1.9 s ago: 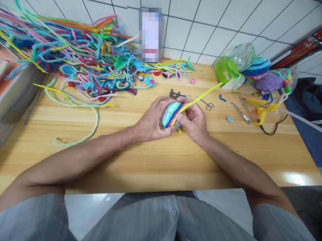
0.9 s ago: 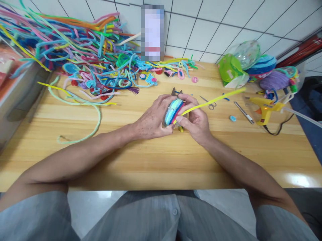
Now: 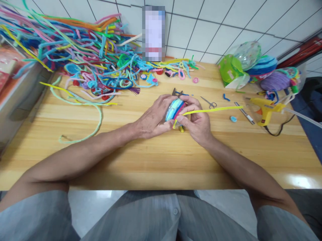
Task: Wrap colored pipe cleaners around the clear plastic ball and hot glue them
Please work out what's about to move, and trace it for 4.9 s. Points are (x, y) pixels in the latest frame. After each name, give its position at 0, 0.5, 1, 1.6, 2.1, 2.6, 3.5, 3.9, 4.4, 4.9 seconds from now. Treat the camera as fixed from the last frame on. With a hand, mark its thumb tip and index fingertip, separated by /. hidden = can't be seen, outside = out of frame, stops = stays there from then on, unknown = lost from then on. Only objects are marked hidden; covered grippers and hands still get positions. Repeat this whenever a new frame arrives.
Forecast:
yellow pipe cleaner: (205, 110) (202, 103) (202, 104) (198, 100) (194, 95) (194, 92) stops
yellow hot glue gun: (266, 108) (266, 108) (266, 108) (266, 108) (266, 108) (268, 99) (206, 122) (204, 122) stops
left hand: (177, 126)/(182, 101) (177, 125)/(182, 101) (178, 124)/(182, 102) (178, 120)/(180, 102) (174, 118)/(176, 100) stops
right hand: (175, 119)/(179, 116) (180, 113)/(182, 110) (178, 115)/(183, 112) (182, 110)/(184, 107) unknown

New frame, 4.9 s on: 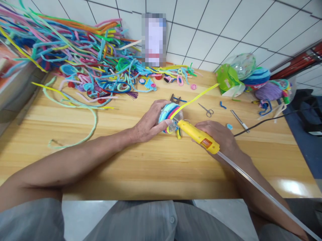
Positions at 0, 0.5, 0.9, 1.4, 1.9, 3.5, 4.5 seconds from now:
yellow hot glue gun: (200, 137) (200, 137) (201, 135) (200, 136) (201, 135) (209, 131) (254, 114)
right hand: (194, 137)/(192, 134) (193, 137)/(191, 134) (195, 135)/(194, 134) (195, 136)/(195, 136) (196, 133)/(196, 136) (198, 134)/(203, 135) unknown

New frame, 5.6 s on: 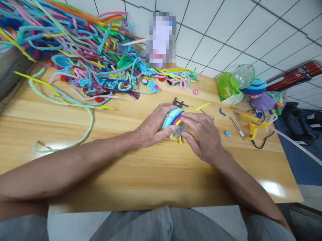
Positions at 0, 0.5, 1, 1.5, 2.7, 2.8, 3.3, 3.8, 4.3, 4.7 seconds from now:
yellow pipe cleaner: (197, 109) (181, 120) (179, 120) (180, 121) (190, 109) (191, 109) (193, 110) (190, 111) stops
right hand: (182, 133)/(178, 118) (188, 119)/(183, 119) (188, 118)/(180, 119) (188, 122)/(179, 119) (181, 128)/(177, 122) (181, 128)/(176, 122) (180, 129)/(177, 122) (179, 129)/(177, 124) (177, 130)/(177, 124) (176, 131)/(176, 122)

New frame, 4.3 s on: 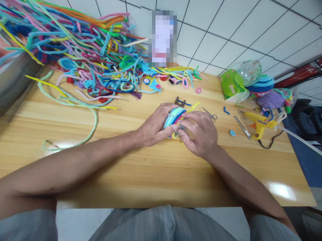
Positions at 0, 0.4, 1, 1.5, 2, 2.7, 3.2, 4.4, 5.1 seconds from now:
left hand: (177, 128)/(182, 109) (177, 128)/(182, 109) (177, 128)/(182, 109) (176, 128)/(181, 109) (173, 127)/(178, 106) (174, 122)/(171, 116) (176, 128)/(176, 123) (172, 126)/(175, 126) (172, 126)/(175, 127)
right hand: (179, 130)/(178, 123) (178, 131)/(178, 121) (175, 133)/(178, 119) (173, 134)/(179, 117) stops

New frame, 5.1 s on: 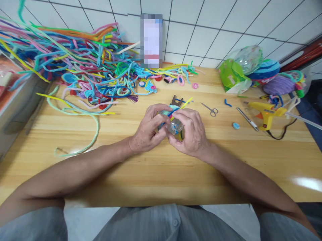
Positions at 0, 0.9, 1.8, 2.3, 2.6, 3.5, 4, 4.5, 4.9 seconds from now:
left hand: (167, 125)/(170, 125) (167, 124)/(170, 125) (167, 124)/(170, 124) (168, 126)/(172, 123) (167, 127)/(171, 122) (168, 127)/(172, 124) (167, 126)/(171, 124) (169, 119)/(169, 109) (170, 120)/(171, 111)

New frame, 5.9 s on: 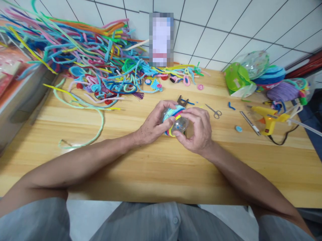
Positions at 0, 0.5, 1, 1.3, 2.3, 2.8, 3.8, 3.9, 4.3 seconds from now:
left hand: (175, 120)/(175, 110) (175, 119)/(175, 110) (176, 122)/(176, 112) (177, 125)/(177, 114) (178, 127)/(180, 116) (178, 126)/(179, 116) (176, 123)/(176, 113) (175, 123)/(176, 113) (176, 129)/(178, 115)

